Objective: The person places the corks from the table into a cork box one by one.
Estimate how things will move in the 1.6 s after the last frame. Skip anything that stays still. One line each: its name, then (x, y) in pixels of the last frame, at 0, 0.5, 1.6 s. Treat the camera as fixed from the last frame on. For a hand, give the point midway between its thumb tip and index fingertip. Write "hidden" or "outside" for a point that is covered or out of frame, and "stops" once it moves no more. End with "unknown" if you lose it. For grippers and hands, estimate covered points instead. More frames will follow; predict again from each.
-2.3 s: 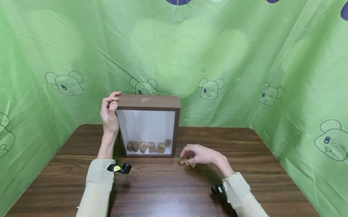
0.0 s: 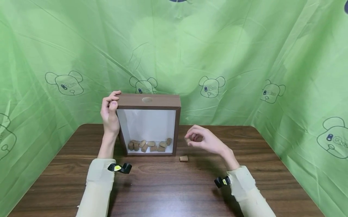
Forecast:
small tan cork: (188, 142) (187, 127) (174, 96)
right hand: (187, 142) (186, 129) (173, 98)

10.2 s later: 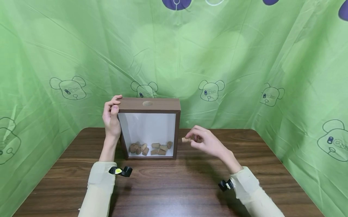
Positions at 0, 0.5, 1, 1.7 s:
small tan cork: (186, 140) (184, 133) (184, 120) (168, 105)
right hand: (188, 142) (188, 135) (188, 121) (173, 107)

